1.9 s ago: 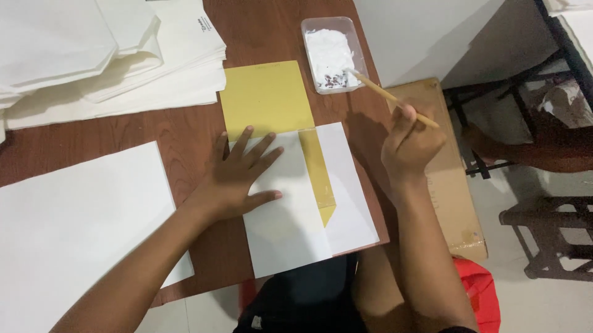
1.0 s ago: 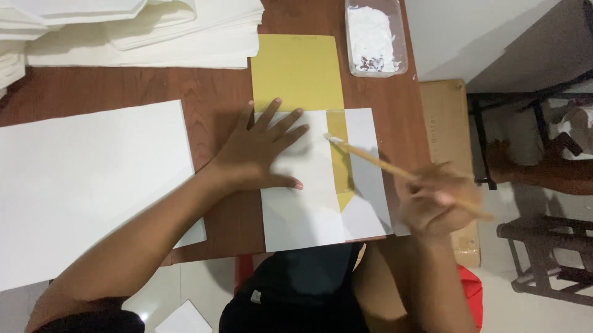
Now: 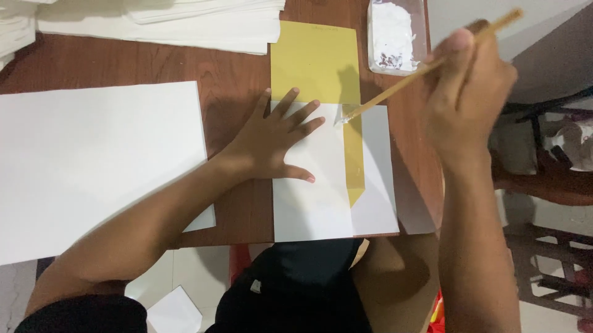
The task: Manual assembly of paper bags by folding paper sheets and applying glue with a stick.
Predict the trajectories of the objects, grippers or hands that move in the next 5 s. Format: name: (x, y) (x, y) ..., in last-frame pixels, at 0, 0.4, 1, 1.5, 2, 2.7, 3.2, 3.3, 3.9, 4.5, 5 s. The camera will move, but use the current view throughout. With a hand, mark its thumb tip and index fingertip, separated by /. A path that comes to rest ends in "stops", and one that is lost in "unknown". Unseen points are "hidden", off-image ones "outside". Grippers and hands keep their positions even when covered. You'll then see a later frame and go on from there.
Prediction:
wooden glue stick: (429, 68) (433, 158) (438, 177) (433, 158) (475, 118) (491, 96) (440, 161) (433, 160) (431, 92) (416, 153) (406, 168)
left hand: (312, 184)/(320, 118) (311, 183)/(322, 118) (312, 182)/(321, 118) (314, 183)/(324, 117) (313, 180)/(319, 120) (310, 172)/(323, 133) (314, 177)/(323, 139) (314, 180)/(321, 144) (313, 189)/(318, 138) stops
right hand: (459, 37)/(435, 53) (467, 150)/(440, 156) (472, 179)/(451, 177) (466, 162)/(439, 161) (522, 130)/(492, 125) (529, 111)/(499, 95) (473, 172)/(451, 158) (467, 167)/(430, 161) (458, 55)/(430, 81) (434, 144)/(420, 167) (419, 175)/(397, 173)

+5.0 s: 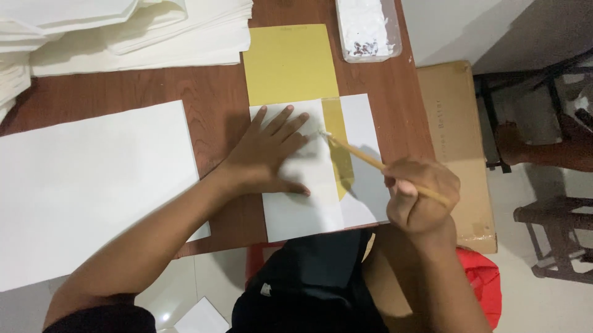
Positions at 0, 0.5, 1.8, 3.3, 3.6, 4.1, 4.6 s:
wooden glue stick: (386, 169) (390, 173) (451, 106) (403, 240) (390, 216) (397, 210) (440, 195)
right hand: (397, 176)/(382, 174) (407, 176)/(395, 174) (519, 68)/(479, 86) (428, 264)/(413, 244) (405, 217)/(405, 220) (429, 226)/(412, 210) (520, 192)/(487, 169)

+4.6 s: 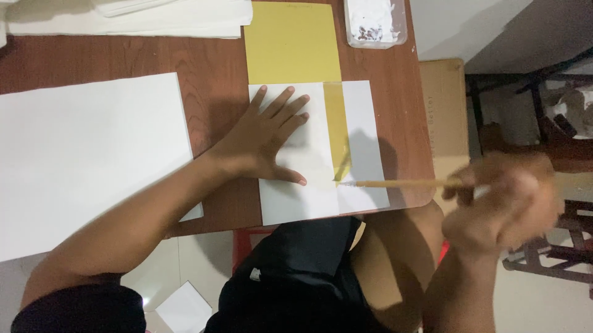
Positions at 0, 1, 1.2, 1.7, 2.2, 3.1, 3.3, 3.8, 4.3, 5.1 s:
wooden glue stick: (440, 183) (429, 225) (412, 229) (414, 231) (419, 240) (445, 32) (474, 37) (453, 119) (402, 120) (426, 259)
left hand: (302, 189)/(303, 117) (311, 177)/(305, 115) (309, 184)/(304, 115) (311, 174)/(305, 114) (312, 174)/(305, 115) (305, 181)/(306, 118) (305, 181)/(305, 118) (305, 193)/(310, 114) stops
right hand: (521, 181)/(486, 160) (463, 260)/(437, 233) (436, 244)/(420, 234) (434, 248)/(416, 234) (439, 265)/(415, 248) (469, 22)/(450, 30) (510, 37)/(479, 34) (501, 80)/(466, 97) (423, 78)/(406, 109) (468, 314)/(436, 278)

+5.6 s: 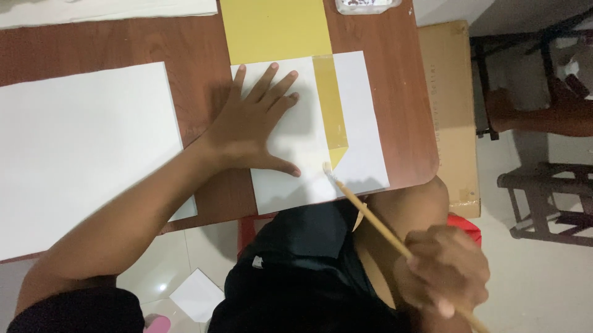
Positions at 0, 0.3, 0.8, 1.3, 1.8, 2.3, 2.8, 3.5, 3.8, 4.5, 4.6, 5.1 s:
wooden glue stick: (410, 255) (414, 279) (419, 275) (405, 225) (496, 74) outside (415, 8) stops
folded white paper sheet: (309, 130) (309, 130) (309, 130) (309, 130) (309, 130) (309, 130) (309, 130) (309, 130) (309, 130) (309, 141) (307, 141) (303, 143)
left hand: (295, 178)/(293, 97) (296, 178)/(294, 97) (296, 180)/(295, 97) (294, 178)/(296, 96) (296, 158)/(296, 102) (296, 154)/(297, 106) (297, 150)/(294, 104) (292, 158)/(297, 106) stops
right hand: (447, 307)/(420, 268) (423, 298)/(428, 304) (423, 283)/(433, 292) (429, 251)/(411, 232) (558, 113)/(538, 69) outside (440, 32)/(427, 33) (393, 189)/(404, 187) (370, 199)/(382, 187) (371, 203)/(374, 198) (358, 201)/(374, 192) (358, 195)/(360, 164)

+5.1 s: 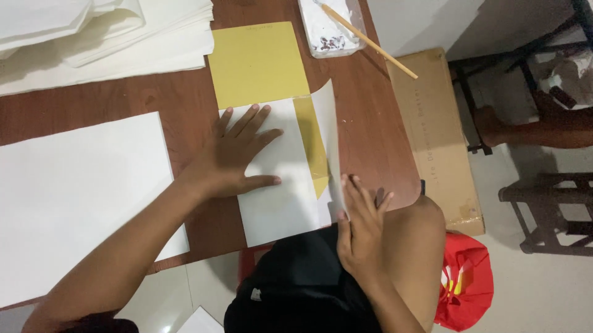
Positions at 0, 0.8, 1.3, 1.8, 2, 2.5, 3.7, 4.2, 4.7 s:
left hand: (278, 181)/(276, 131) (277, 202)/(277, 135) (281, 201)/(278, 133) (281, 200)/(279, 134) (281, 200)/(279, 133) (285, 200)/(281, 132) (293, 207)/(282, 140) (293, 200)/(282, 137) (295, 199)/(281, 139)
right hand: (341, 213)/(340, 183) (325, 227)/(312, 199) (324, 226)/(312, 201) (321, 225)/(310, 201) (319, 233)/(319, 210) (328, 230)/(333, 220) (340, 225)/(344, 219) (330, 228)/(326, 221) (318, 224)/(320, 227)

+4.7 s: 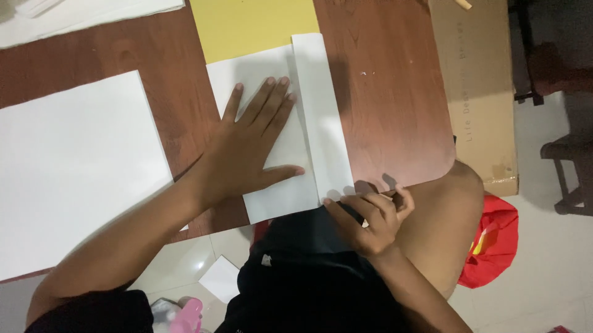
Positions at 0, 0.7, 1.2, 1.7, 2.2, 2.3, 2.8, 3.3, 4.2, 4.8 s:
left hand: (304, 169)/(289, 96) (303, 170)/(288, 96) (303, 172)/(289, 98) (302, 172)/(287, 97) (303, 173)/(287, 99) (303, 172)/(288, 98) (302, 172)/(289, 99) (286, 143)/(288, 99) (290, 145)/(278, 77) (293, 180)/(277, 75)
right hand: (329, 196)/(331, 200) (337, 197)/(337, 202) (329, 200)/(328, 200) (333, 202)/(328, 200) (335, 202)/(329, 204) (329, 202)/(328, 202) (336, 218)/(327, 201) (347, 214)/(341, 192) (305, 239)/(313, 180) (321, 195)/(316, 155)

